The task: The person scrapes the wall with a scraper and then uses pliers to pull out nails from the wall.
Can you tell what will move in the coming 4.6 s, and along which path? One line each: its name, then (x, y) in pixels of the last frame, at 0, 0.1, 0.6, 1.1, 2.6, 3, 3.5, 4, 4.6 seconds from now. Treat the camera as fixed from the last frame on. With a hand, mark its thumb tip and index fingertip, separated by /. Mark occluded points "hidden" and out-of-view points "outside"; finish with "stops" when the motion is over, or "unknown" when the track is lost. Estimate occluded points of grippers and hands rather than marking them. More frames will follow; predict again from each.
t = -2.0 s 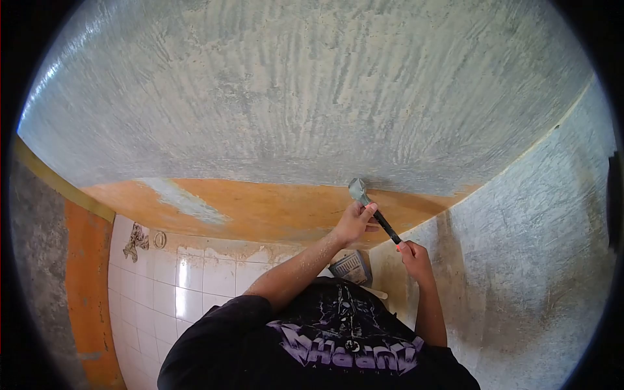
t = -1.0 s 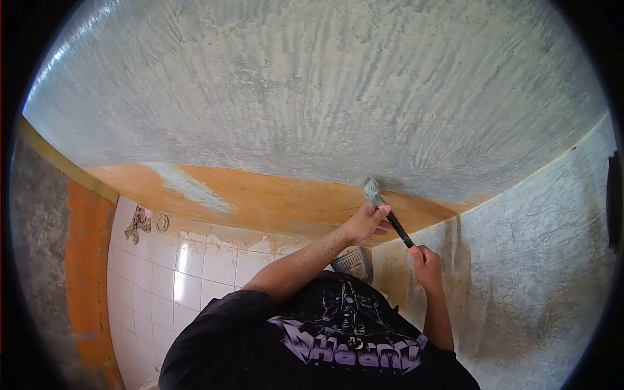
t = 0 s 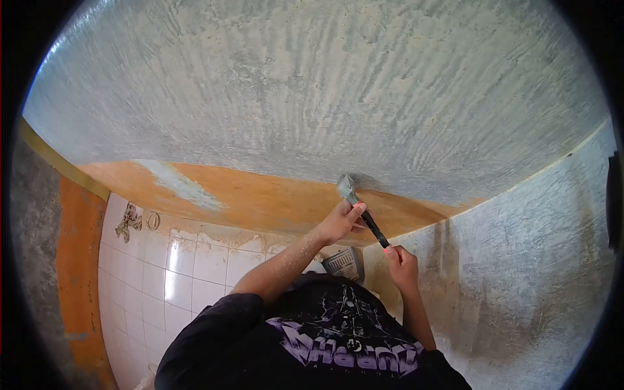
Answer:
black and orange long-handled scraper: (370, 220) (373, 222) (371, 222) (362, 218) (336, 214) (317, 213) (297, 210) (261, 206) (256, 207)
left hand: (363, 205)/(368, 212) (366, 205)/(371, 213) (363, 206)/(368, 216) (360, 206)/(364, 214) (326, 195)/(334, 203) (305, 194)/(313, 202) (284, 190)/(291, 197) (247, 186)/(257, 191) (241, 188)/(251, 196)
right hand: (390, 248)/(391, 255) (394, 249)/(394, 256) (389, 250)/(392, 257) (385, 250)/(388, 257) (365, 247)/(359, 246) (345, 245)/(344, 245) (324, 244)/(325, 245) (289, 241)/(291, 240) (281, 247)/(283, 245)

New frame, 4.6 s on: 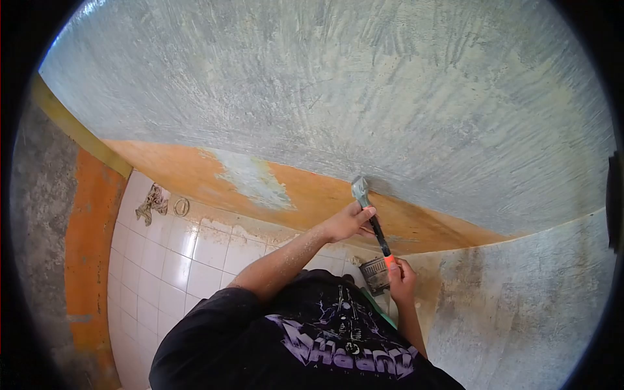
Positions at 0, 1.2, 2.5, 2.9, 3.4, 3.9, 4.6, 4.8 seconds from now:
black and orange long-handled scraper: (376, 226) (366, 228) (361, 225) (359, 224) (355, 222) (329, 214) (322, 216) (344, 224)
left hand: (373, 209)/(375, 216) (362, 205)/(363, 212) (354, 203)/(357, 212) (353, 202)/(357, 211) (346, 199)/(351, 208) (318, 189)/(325, 199) (307, 187)/(314, 194) (328, 195)/(345, 199)
right hand: (393, 266)/(391, 263) (380, 263)/(379, 262) (378, 260)/(377, 261) (379, 259)/(379, 262) (376, 257)/(377, 260) (351, 246)/(355, 248) (338, 252)/(343, 247) (362, 265)/(359, 258)

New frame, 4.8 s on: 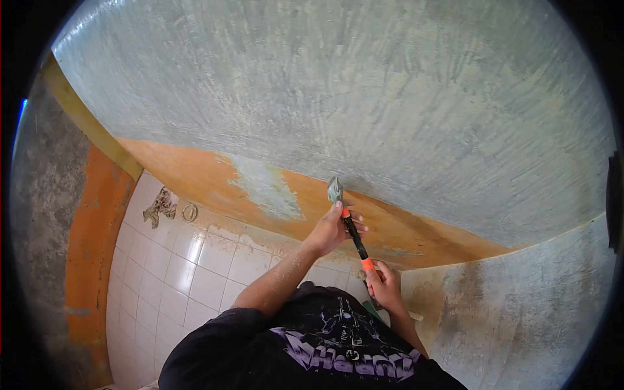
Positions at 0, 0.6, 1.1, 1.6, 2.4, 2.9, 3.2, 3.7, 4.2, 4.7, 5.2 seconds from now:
black and orange long-handled scraper: (353, 230) (408, 245) (410, 244) (410, 245) (406, 241) (414, 244) (411, 243) (405, 243) (403, 241) (394, 238) (387, 237)
left hand: (339, 202)/(354, 206) (399, 218)/(412, 229) (397, 216)/(409, 226) (395, 216)/(408, 225) (390, 212)/(405, 223) (398, 216)/(410, 227) (394, 213)/(407, 226) (389, 212)/(403, 224) (384, 211)/(399, 223) (376, 208)/(392, 219) (370, 207)/(386, 218)
right hand: (368, 270)/(366, 264) (419, 279)/(413, 275) (422, 275)/(422, 269) (420, 274)/(421, 268) (423, 269)/(422, 263) (426, 272)/(425, 268) (424, 270)/(424, 266) (420, 271)/(420, 267) (415, 271)/(417, 267) (408, 268)/(410, 264) (400, 269)/(401, 269)

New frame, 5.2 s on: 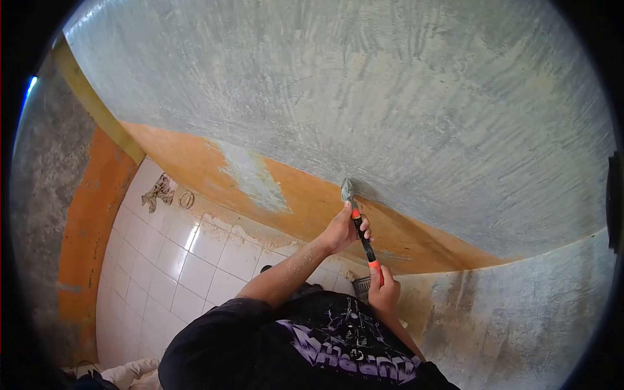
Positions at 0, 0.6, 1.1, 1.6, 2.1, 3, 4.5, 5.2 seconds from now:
black and orange long-handled scraper: (362, 233) (349, 225) (311, 208) (271, 189) (261, 185) (265, 188) stops
left hand: (346, 200)/(361, 213) (332, 192)/(347, 205) (291, 176)/(306, 188) (250, 159)/(266, 169) (243, 154)/(259, 165) (251, 160)/(264, 172) (252, 162)/(267, 172) (253, 162)/(270, 168)
right hand: (374, 268)/(376, 269) (363, 260)/(365, 260) (327, 245)/(331, 246) (285, 224)/(291, 224) (277, 221)/(281, 222) (280, 226)/(285, 226) (272, 235)/(276, 230) (280, 228)/(281, 226)

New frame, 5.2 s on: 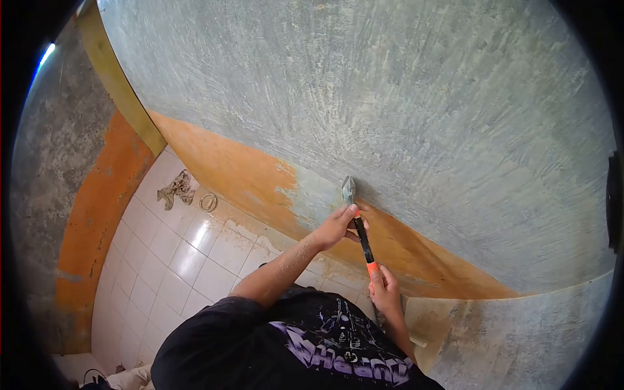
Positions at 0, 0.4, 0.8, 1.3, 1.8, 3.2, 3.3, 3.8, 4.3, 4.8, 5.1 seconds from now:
black and orange long-handled scraper: (363, 235) (360, 235) (355, 232) (343, 224) (345, 224) (275, 189) (275, 190) (270, 190) (247, 176) (243, 175) (241, 176)
left hand: (354, 205)/(366, 211) (352, 206)/(362, 214) (345, 201)/(356, 209) (330, 192)/(344, 199) (332, 191)/(346, 201) (261, 161)/(271, 172) (263, 162)/(272, 173) (259, 163)/(267, 173) (235, 149)/(246, 159) stops
right hand: (373, 272)/(369, 268) (371, 275)/(369, 270) (366, 269)/(366, 264) (356, 257)/(356, 256) (360, 255)/(358, 257) (285, 219)/(287, 221) (285, 221)/(287, 223) (279, 220)/(281, 222) (254, 202)/(260, 205) stops

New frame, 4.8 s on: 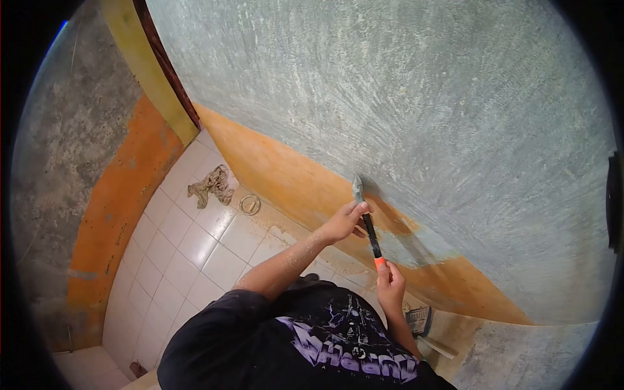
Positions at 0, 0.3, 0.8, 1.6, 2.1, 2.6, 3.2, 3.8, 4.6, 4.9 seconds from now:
black and orange long-handled scraper: (371, 232) (369, 232) (357, 224) (413, 266) (416, 264) (401, 252) (376, 234) (345, 214) (315, 201) (299, 190)
left hand: (364, 204)/(370, 212) (362, 202)/(368, 211) (348, 193)/(357, 200) (417, 244)/(415, 245) (418, 242)/(418, 243) (400, 227)/(402, 229) (372, 209)/(376, 210) (339, 189)/(344, 193) (309, 174)/(316, 178) (293, 163)/(300, 169)
right hand: (381, 266)/(380, 265) (380, 265)/(380, 264) (369, 256)/(369, 256) (419, 298)/(413, 291) (419, 294)/(413, 291) (410, 279)/(405, 275) (386, 267)/(383, 262) (358, 248)/(357, 244) (326, 234)/(326, 232) (309, 223)/(310, 222)

